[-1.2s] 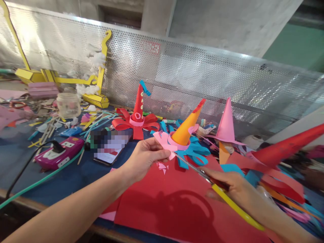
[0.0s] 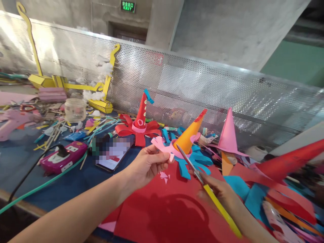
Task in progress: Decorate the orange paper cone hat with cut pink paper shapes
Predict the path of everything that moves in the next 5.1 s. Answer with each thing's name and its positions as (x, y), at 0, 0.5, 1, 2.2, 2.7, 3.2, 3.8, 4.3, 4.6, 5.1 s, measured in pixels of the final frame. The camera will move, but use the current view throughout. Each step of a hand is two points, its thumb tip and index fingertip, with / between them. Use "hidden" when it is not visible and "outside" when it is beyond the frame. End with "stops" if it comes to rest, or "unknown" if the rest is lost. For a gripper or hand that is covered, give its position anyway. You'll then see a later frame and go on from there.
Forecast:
scissors with yellow and red handles: (206, 186) (189, 157) (198, 166) (193, 165) (194, 164) (198, 196) (186, 206) stops
pink paper flower cutout: (163, 148) (166, 156) (164, 161) (170, 165) (175, 164) (159, 147) (184, 150) stops
left hand: (171, 155)/(165, 154) (172, 164)/(171, 164) (171, 165)/(167, 167) (170, 168)/(164, 165) (166, 156)/(162, 157) (160, 150)/(153, 150) (182, 152)/(180, 149) (181, 150)/(178, 143) (180, 149)/(176, 141) (179, 148)/(176, 140)
right hand: (194, 190)/(188, 173) (175, 162)/(178, 149) (185, 169)/(187, 160) (182, 170)/(185, 158) (184, 170)/(185, 156) (201, 204)/(195, 185) (200, 165)/(200, 167) (188, 150)/(189, 151) (188, 150)/(191, 150) (185, 151)/(188, 145)

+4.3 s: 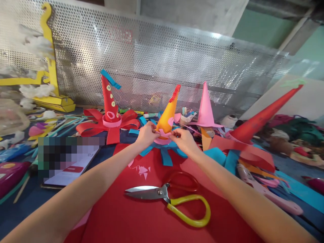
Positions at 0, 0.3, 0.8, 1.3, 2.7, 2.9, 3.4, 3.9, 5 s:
pink paper flower cutout: (164, 134) (164, 134) (163, 133) (162, 133) (162, 134) (162, 134) (162, 133) (163, 133) (158, 147)
left hand: (160, 136)/(156, 130) (159, 135)/(155, 128) (159, 134)/(154, 126) (160, 134)/(158, 126) (160, 134)/(158, 126) (161, 135)/(158, 126) (159, 135)/(157, 124) (159, 136)/(154, 122) (160, 150)/(155, 150)
right hand: (168, 134)/(170, 135) (168, 134)/(171, 133) (166, 136)/(168, 129) (164, 135)/(167, 127) (168, 130)/(167, 126) (168, 130)/(167, 126) (168, 131)/(167, 128) (168, 132)/(168, 128) (165, 154)/(170, 145)

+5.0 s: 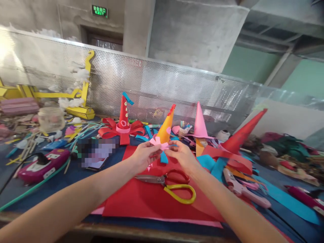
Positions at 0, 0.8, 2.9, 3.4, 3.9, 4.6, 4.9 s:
scissors with yellow and red handles: (167, 183) (167, 184) hidden hidden (196, 173) (197, 175) hidden
pink paper flower cutout: (159, 144) (144, 143) (144, 166) (145, 166) (145, 164) (145, 165) (145, 161)
left hand: (161, 146)/(157, 146) (147, 145)/(143, 146) (149, 161)/(153, 166) (149, 160)/(151, 165) (148, 163)/(153, 160) (148, 163)/(153, 161) (148, 160)/(150, 156)
right hand: (165, 149)/(168, 145) (177, 187)/(170, 178) unknown

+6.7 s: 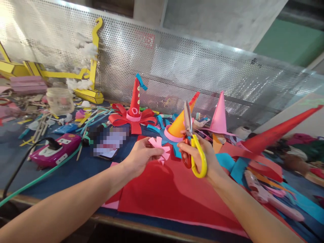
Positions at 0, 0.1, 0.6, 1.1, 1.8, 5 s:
scissors with yellow and red handles: (193, 140) (188, 142) (187, 144) (186, 145) (188, 169) hidden
pink paper flower cutout: (159, 148) (160, 149) (163, 148) (166, 143) (145, 125) (154, 144)
left hand: (166, 151)/(159, 147) (166, 152)/(159, 147) (166, 151)/(159, 149) (154, 136)/(152, 135) (147, 128)/(143, 127) (156, 145)/(152, 143)
right hand: (177, 144)/(179, 136) (175, 146)/(176, 139) (175, 147)/(177, 140) (173, 149)/(176, 140) (189, 176)/(185, 167) unknown

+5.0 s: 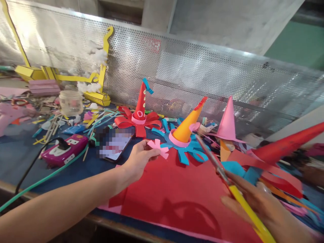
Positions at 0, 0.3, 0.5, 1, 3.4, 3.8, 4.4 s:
scissors with yellow and red handles: hidden (198, 151) (184, 149) (180, 152) hidden hidden (186, 154)
pink paper flower cutout: (158, 148) (168, 151) (169, 150) (166, 153) stops
left hand: (161, 150)/(157, 148) (171, 152)/(163, 149) (173, 154)/(164, 153) (167, 154)/(162, 154) (168, 156)/(167, 154) (168, 156)/(164, 153) (169, 159)/(163, 154)

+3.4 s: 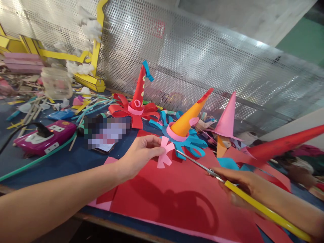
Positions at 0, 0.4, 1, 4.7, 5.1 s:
scissors with yellow and red handles: hidden hidden (187, 150) (228, 186) (227, 190)
pink paper flower cutout: (165, 152) (166, 151) (165, 149) (168, 158) (168, 162)
left hand: (166, 150)/(165, 149) (167, 150)/(162, 147) (167, 154)/(160, 148) (168, 158)/(171, 154) (170, 163)/(172, 157)

